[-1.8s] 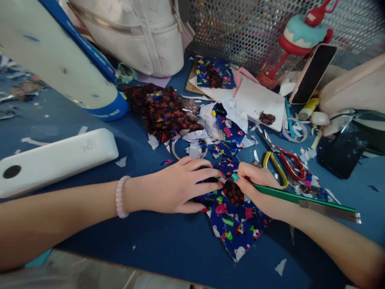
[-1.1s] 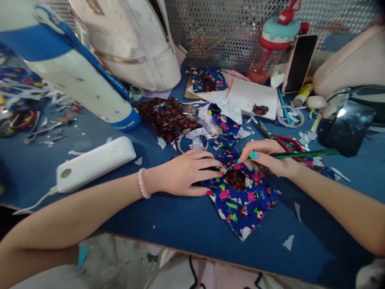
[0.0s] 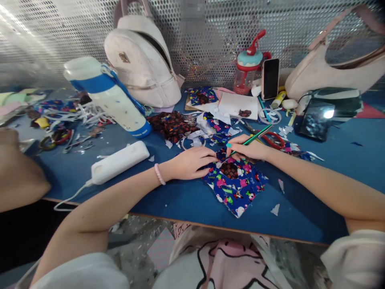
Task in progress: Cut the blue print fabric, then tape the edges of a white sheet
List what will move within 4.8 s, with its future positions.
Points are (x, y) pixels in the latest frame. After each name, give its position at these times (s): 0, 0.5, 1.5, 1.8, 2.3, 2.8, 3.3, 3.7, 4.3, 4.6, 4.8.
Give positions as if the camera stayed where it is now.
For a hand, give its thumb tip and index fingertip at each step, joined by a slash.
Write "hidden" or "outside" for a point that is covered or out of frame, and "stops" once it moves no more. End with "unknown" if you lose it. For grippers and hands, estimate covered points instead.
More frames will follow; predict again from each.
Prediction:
green tweezers: (251, 140) (247, 141) (255, 145) (256, 199) (260, 179) (257, 160) (253, 153) stops
blue print fabric panel with dark patch: (236, 182) (235, 182) (235, 182) (233, 184) (233, 182) (235, 181) (239, 183) (242, 185) (244, 185) (245, 143) (235, 118)
left hand: (211, 169)/(217, 162) (211, 169)/(218, 164) (211, 169)/(219, 163) (211, 169)/(219, 163) (209, 169)/(222, 161) (210, 187)/(224, 172) (209, 180)/(221, 182) (209, 179)/(221, 185) (208, 178)/(224, 184) (210, 192)/(223, 202) (210, 191)/(224, 203)
right hand: (226, 148)/(229, 157) (221, 149)/(228, 159) (226, 149)/(232, 160) (226, 174)/(238, 177) (230, 160)/(240, 160) (237, 145)/(229, 145) (233, 146)/(232, 148) (232, 165)/(235, 156) (236, 163)/(240, 149) (247, 122)/(244, 116) (248, 107)/(249, 104)

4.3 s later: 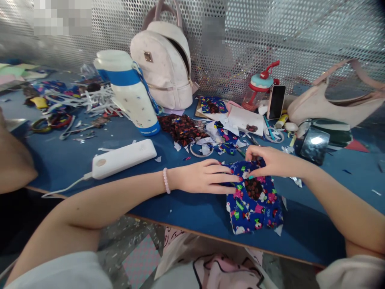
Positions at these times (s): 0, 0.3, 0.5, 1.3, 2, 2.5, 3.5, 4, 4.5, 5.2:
blue print fabric panel with dark patch: (254, 198) (255, 157) (246, 133) (208, 103) (208, 103) (208, 95) (211, 105) stops
stack of fabric-covered cards: (212, 106) (212, 106) (212, 106) (212, 106) (208, 114) (210, 98) (211, 115) stops
white sheets bundle: (245, 120) (245, 120) (245, 120) (245, 120) (245, 120) (248, 123) (253, 127) (252, 125) (251, 124) (244, 115)
left hand: (218, 187)/(233, 194) (218, 201)/(232, 213) (218, 200)/(232, 214) (218, 195)/(233, 200) (218, 186)/(230, 188) (220, 184)/(229, 188) (221, 187)/(228, 189) stops
right hand: (246, 175)/(250, 163) (259, 138)/(255, 132) (260, 124)/(261, 122) (221, 111)/(220, 103) (225, 120)/(222, 115) (226, 104)/(223, 104) (243, 129)/(236, 125) unknown

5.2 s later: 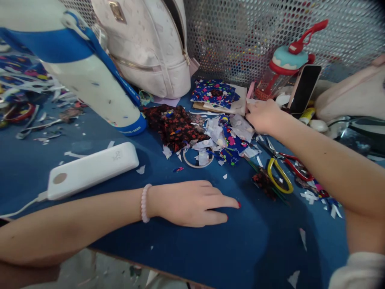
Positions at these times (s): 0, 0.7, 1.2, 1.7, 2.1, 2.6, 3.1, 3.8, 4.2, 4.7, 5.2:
white square sheet: hidden (258, 98) (254, 92) (215, 150) (237, 199) (239, 194) (238, 199) (238, 208) (239, 208) (242, 225) (238, 218)
white sheets bundle: (259, 108) (267, 115) (273, 120) stops
left hand: (223, 220)/(228, 217) (211, 217)/(220, 217) (213, 217)/(225, 217) (215, 201)/(241, 220) (217, 209)/(233, 206) (217, 201)/(237, 201) (217, 210)/(237, 210) (218, 229)/(233, 218) (218, 217)/(235, 199) (220, 226)/(232, 208) (221, 200)/(233, 190)
right hand: (251, 123)/(247, 123) (260, 107)/(263, 107) (263, 79)/(275, 87) (258, 165)/(243, 158) (255, 229)/(238, 222) (272, 191)/(262, 177) (269, 188)/(257, 177) (271, 186)/(257, 177) (272, 182)/(258, 174) (277, 177)/(266, 174) (316, 167)/(297, 162)

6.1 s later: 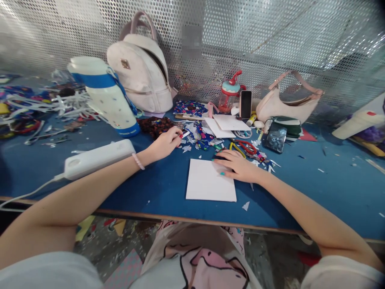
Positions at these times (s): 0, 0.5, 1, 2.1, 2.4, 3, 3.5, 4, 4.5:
white square sheet: (211, 180) (211, 180) (211, 180) (211, 189) stops
thin white tape roll: (178, 136) (179, 124) (172, 126) (198, 143) (204, 142) (216, 147) stops
left hand: (180, 138)/(183, 137) (183, 135)/(172, 107) (178, 135)/(179, 118) (192, 158)/(206, 156) (205, 154)/(210, 125) (213, 158)/(214, 136) (214, 157)/(213, 145) stops
right hand: (221, 173)/(213, 163) (221, 172)/(212, 163) (221, 173)/(212, 163) (219, 175)/(217, 168) (217, 169)/(212, 156) (220, 160)/(222, 157) (221, 159)/(221, 148) (222, 160)/(221, 137) (224, 159)/(221, 138)

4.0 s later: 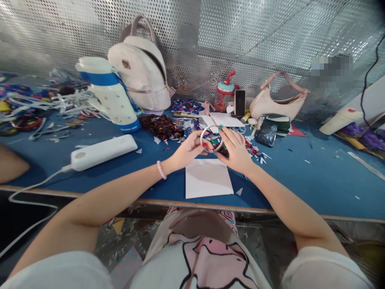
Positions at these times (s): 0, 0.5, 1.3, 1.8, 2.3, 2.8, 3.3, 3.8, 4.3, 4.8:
thin white tape roll: (212, 139) (211, 139) (211, 139) (208, 136) (210, 138) (208, 142) (211, 149) stops
left hand: (210, 146)/(207, 135) (209, 146)/(207, 136) (209, 144)/(207, 135) (204, 139)/(202, 133) (201, 139)/(201, 137) (202, 141)/(206, 135) (211, 151)/(217, 143) (211, 160)/(217, 144) (215, 160)/(212, 163) (213, 162)/(213, 161)
right hand: (218, 152)/(216, 130) (220, 151)/(216, 131) (222, 148)/(216, 129) (226, 144)/(225, 124) (224, 148)/(220, 137) (215, 156)/(212, 134) (211, 161)/(212, 135) (210, 161)/(212, 133) (210, 163)/(209, 140) (211, 161)/(208, 140)

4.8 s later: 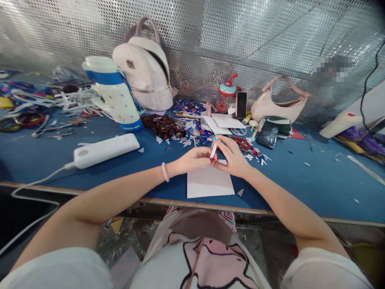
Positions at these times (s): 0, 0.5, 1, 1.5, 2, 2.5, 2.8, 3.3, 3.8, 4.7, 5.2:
left hand: (215, 162)/(215, 162) (209, 160)/(210, 163) (207, 159)/(209, 163) (208, 161)/(210, 163) (208, 160)/(211, 161) (204, 152)/(209, 156) (203, 156)/(207, 158) (203, 155)/(205, 157) (203, 156)/(205, 158) (207, 156)/(211, 158) (208, 159)/(212, 161)
right hand: (212, 162)/(211, 140) (212, 162)/(208, 142) (213, 161)/(209, 142) (213, 160)/(209, 142) (216, 158)/(210, 140) (223, 150)/(213, 139) (221, 152)/(211, 141) (220, 154)/(210, 142) (219, 155)/(209, 142) stops

